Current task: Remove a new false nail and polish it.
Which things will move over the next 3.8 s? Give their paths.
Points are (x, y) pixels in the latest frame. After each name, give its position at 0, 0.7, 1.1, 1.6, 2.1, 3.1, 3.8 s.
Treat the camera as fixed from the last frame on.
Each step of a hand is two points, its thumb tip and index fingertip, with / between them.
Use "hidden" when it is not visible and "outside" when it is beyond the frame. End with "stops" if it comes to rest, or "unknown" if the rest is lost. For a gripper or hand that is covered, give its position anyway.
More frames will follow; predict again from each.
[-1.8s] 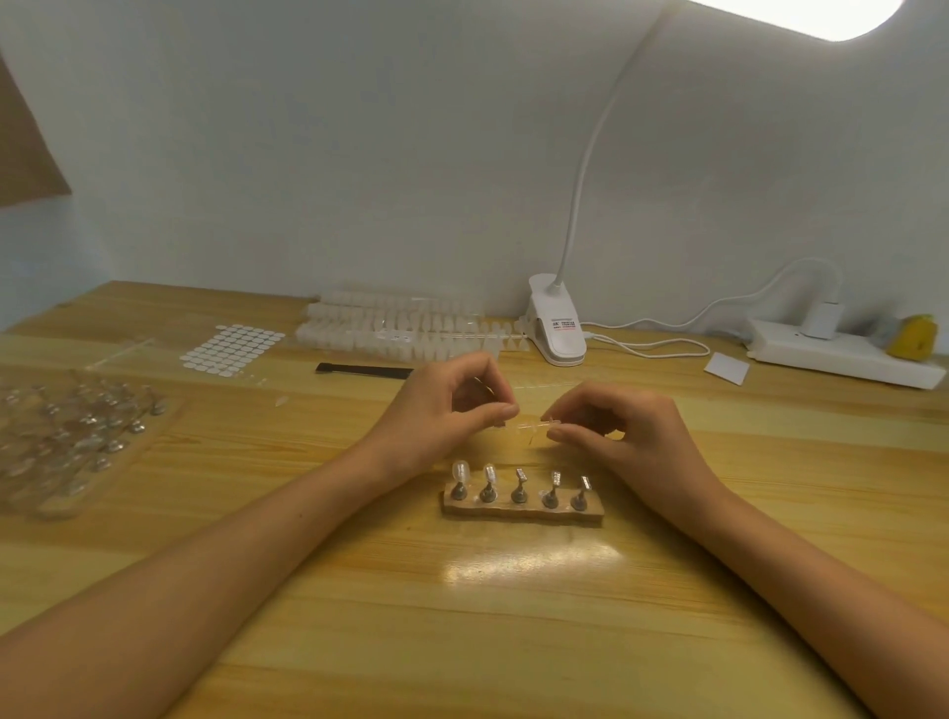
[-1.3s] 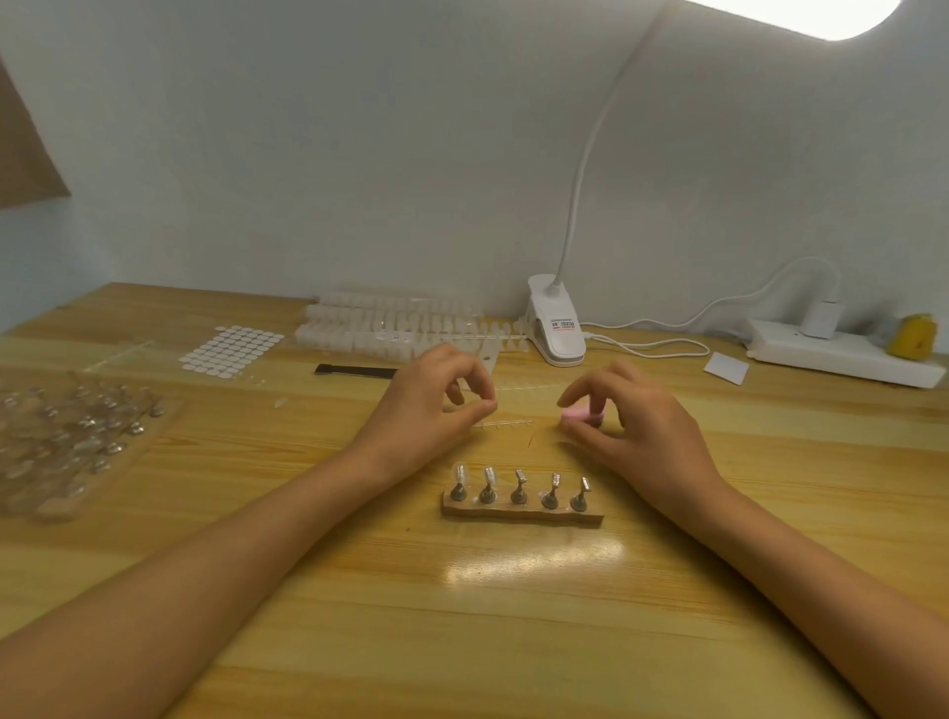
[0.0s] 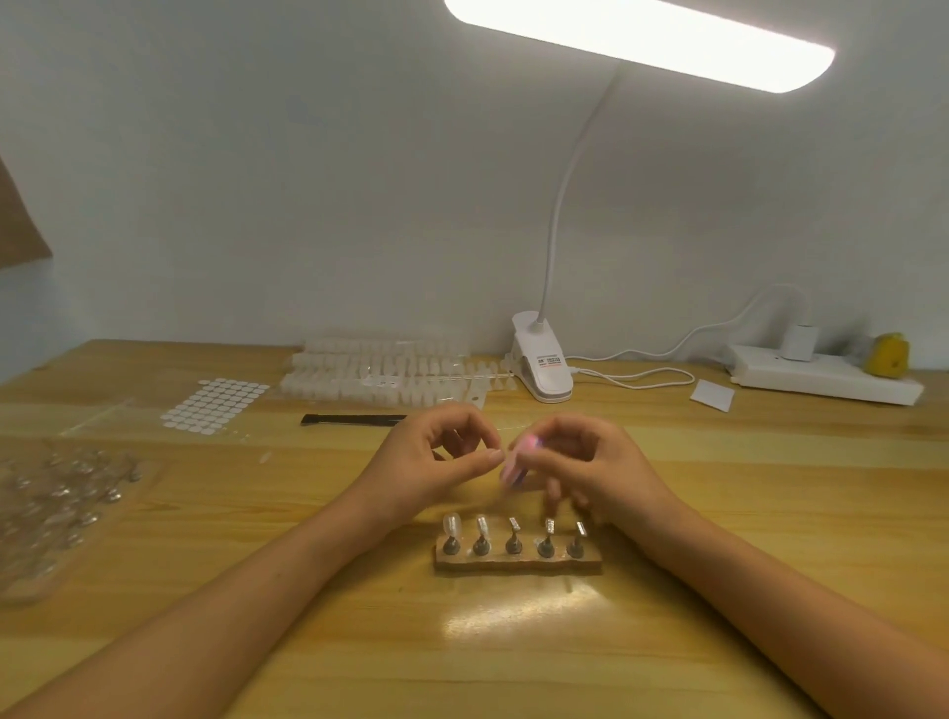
pink and purple nail buffer: (519, 460) (526, 449) (512, 472) (518, 462) (530, 442) (526, 450) (515, 474)

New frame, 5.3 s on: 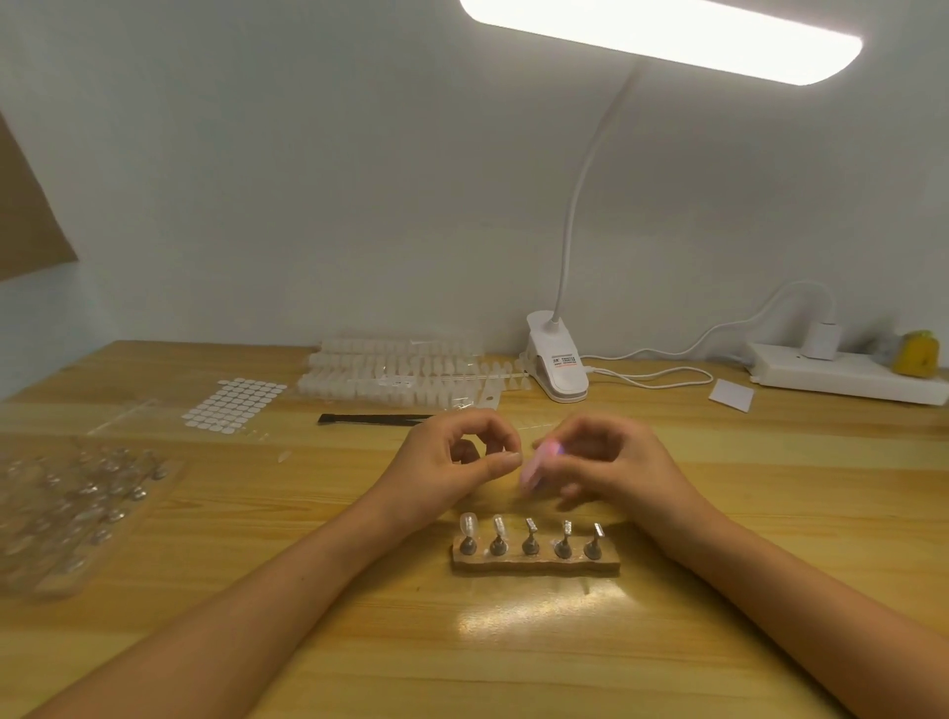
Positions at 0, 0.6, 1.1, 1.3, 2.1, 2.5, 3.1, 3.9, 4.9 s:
pink and purple nail buffer: (540, 464) (530, 480) (532, 482) (555, 445) (555, 437) (543, 451) (560, 430) (553, 435) (534, 474)
right hand: (540, 454)/(543, 446) (529, 469)/(529, 459) (528, 470)/(530, 464) (552, 440)/(548, 437) (553, 438)/(551, 428) (544, 453)/(545, 437) (559, 433)/(556, 420) (554, 436)/(553, 430) (532, 460)/(537, 456)

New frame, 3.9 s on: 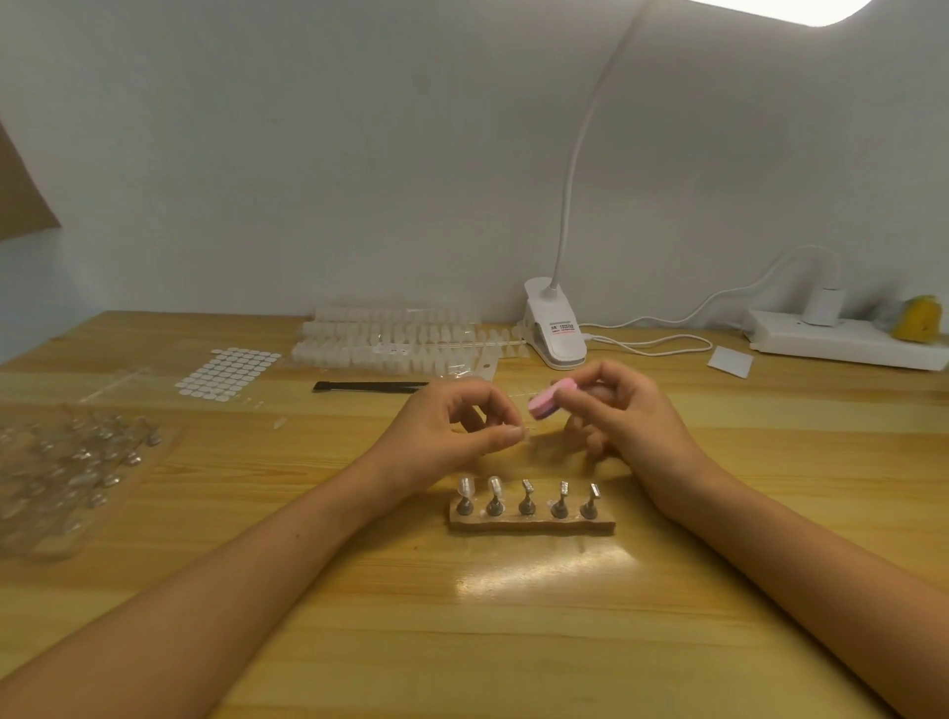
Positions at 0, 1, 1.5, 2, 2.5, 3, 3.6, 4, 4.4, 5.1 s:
pink and purple nail buffer: (550, 399) (531, 437) (536, 432) (528, 446) (525, 449) (537, 424) (539, 424) (532, 432) stops
clear false nail: (526, 431) (521, 422) (525, 433) (522, 425) (514, 416) (521, 424) (524, 426) (520, 413) (519, 418) (513, 410)
left hand: (524, 428)/(522, 427) (520, 420)/(518, 421) (527, 430)/(525, 433) (521, 421)/(519, 423) (518, 418)/(515, 419) (522, 425)/(522, 425) (522, 424)/(523, 423) (520, 418)/(520, 416) (519, 423)/(520, 419) (513, 406)/(513, 407)
right hand: (551, 399)/(550, 394) (529, 423)/(534, 420) (531, 422)/(538, 414) (523, 433)/(531, 426) (526, 430)/(531, 425) (537, 410)/(541, 410) (540, 407)/(540, 407) (533, 415)/(537, 414) (531, 424)/(532, 415) (527, 428)/(529, 413)

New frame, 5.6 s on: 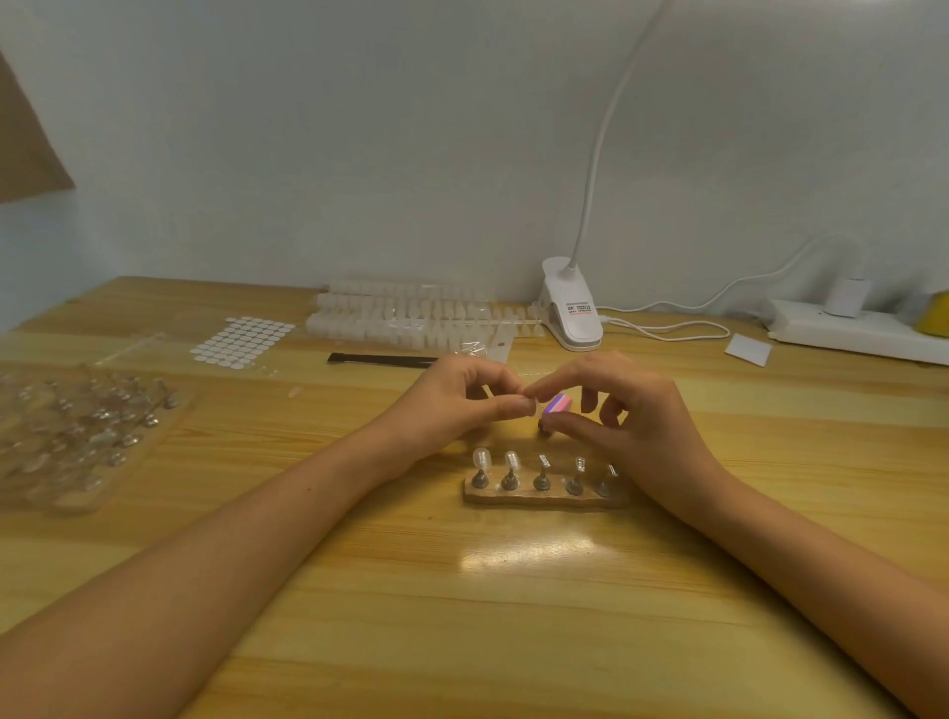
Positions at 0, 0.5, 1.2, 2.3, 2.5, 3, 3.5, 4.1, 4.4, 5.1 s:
pink and purple nail buffer: (555, 409) (554, 413) (554, 413) (554, 413) (554, 413) (554, 413) (593, 389) hidden hidden (591, 395)
clear false nail: (532, 400) (542, 381) (547, 459) (543, 463) stops
clear plastic strip of false nails: hidden hidden hidden hidden hidden (515, 401) (524, 405) (549, 404) (565, 411) (560, 414)
left hand: (540, 403)/(543, 404) (543, 362)/(550, 385) (553, 483)/(543, 468) (550, 486)/(542, 470) (529, 459)/(547, 442) (503, 391)/(498, 368) (503, 401)/(501, 375) (530, 382)/(527, 382) (537, 395)/(530, 388) (538, 410)/(536, 405)
right hand: (541, 417)/(530, 391) (549, 388)/(535, 363) (549, 467)/(548, 449) (548, 478)/(544, 454) (593, 424)/(575, 390) (547, 425)/(536, 381) (577, 400)/(590, 359) (557, 432)/(549, 409) (561, 413)/(555, 403) (615, 401)/(571, 374)

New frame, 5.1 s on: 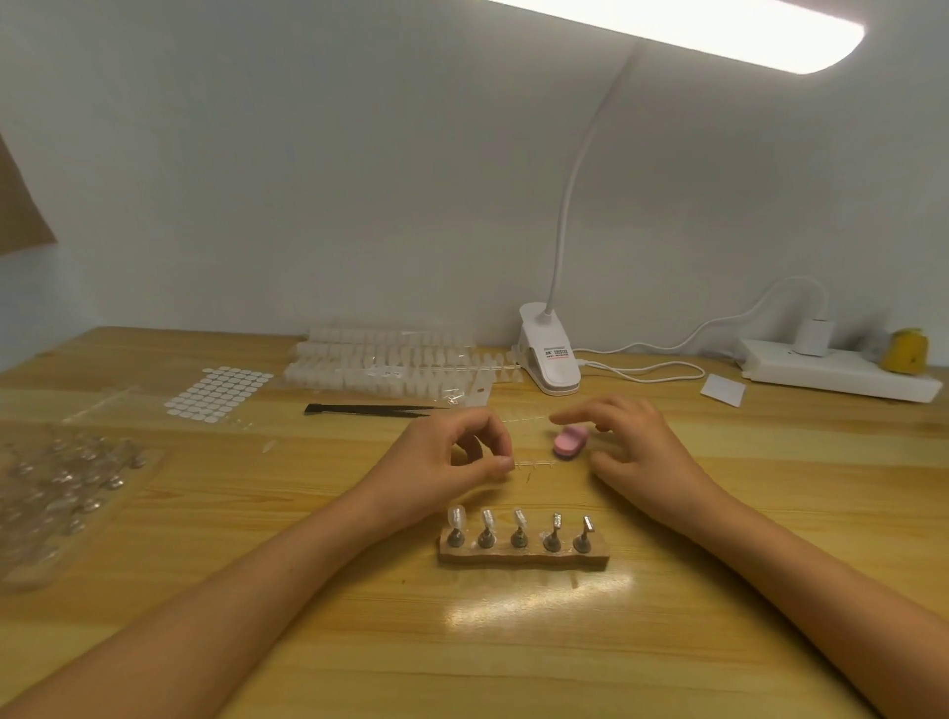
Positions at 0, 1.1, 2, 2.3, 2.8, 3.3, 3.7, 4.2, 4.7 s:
pink and purple nail buffer: (569, 442) (522, 458) (516, 470) (518, 457) (522, 450) (522, 451) (515, 469) (529, 445) (514, 469)
clear false nail: (512, 461) (501, 424) (509, 434) (512, 438) stops
left hand: (515, 460)/(513, 455) (503, 424)/(501, 423) (510, 434)/(511, 435) (511, 437)/(511, 439) (511, 438)/(514, 440) (511, 439)/(514, 439) (512, 442)/(515, 442) (516, 445)/(519, 446) (511, 441)/(514, 441)
right hand: (593, 448)/(548, 421) (522, 463)/(512, 443) (527, 454)/(522, 439) (527, 453)/(522, 436) (529, 443)/(525, 429) (529, 448)/(525, 431) (526, 458)/(522, 442) (535, 439)/(529, 425) (523, 459)/(519, 444)

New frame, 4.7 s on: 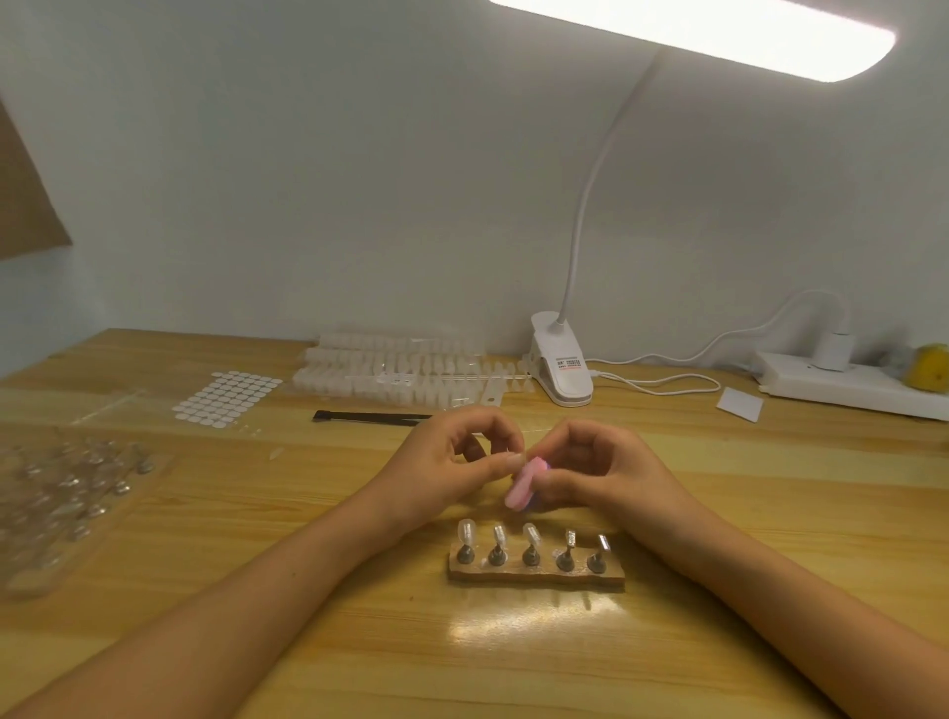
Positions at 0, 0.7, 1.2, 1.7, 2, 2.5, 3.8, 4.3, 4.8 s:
pink and purple nail buffer: (526, 483) (523, 487) (529, 476) (528, 480) (523, 482) (524, 486) (544, 454) stops
right hand: (536, 473)/(532, 457) (535, 474)/(530, 458) (538, 470)/(533, 454) (533, 473)/(529, 458) (535, 474)/(528, 457) (533, 475)/(527, 459) (549, 446)/(539, 438) stops

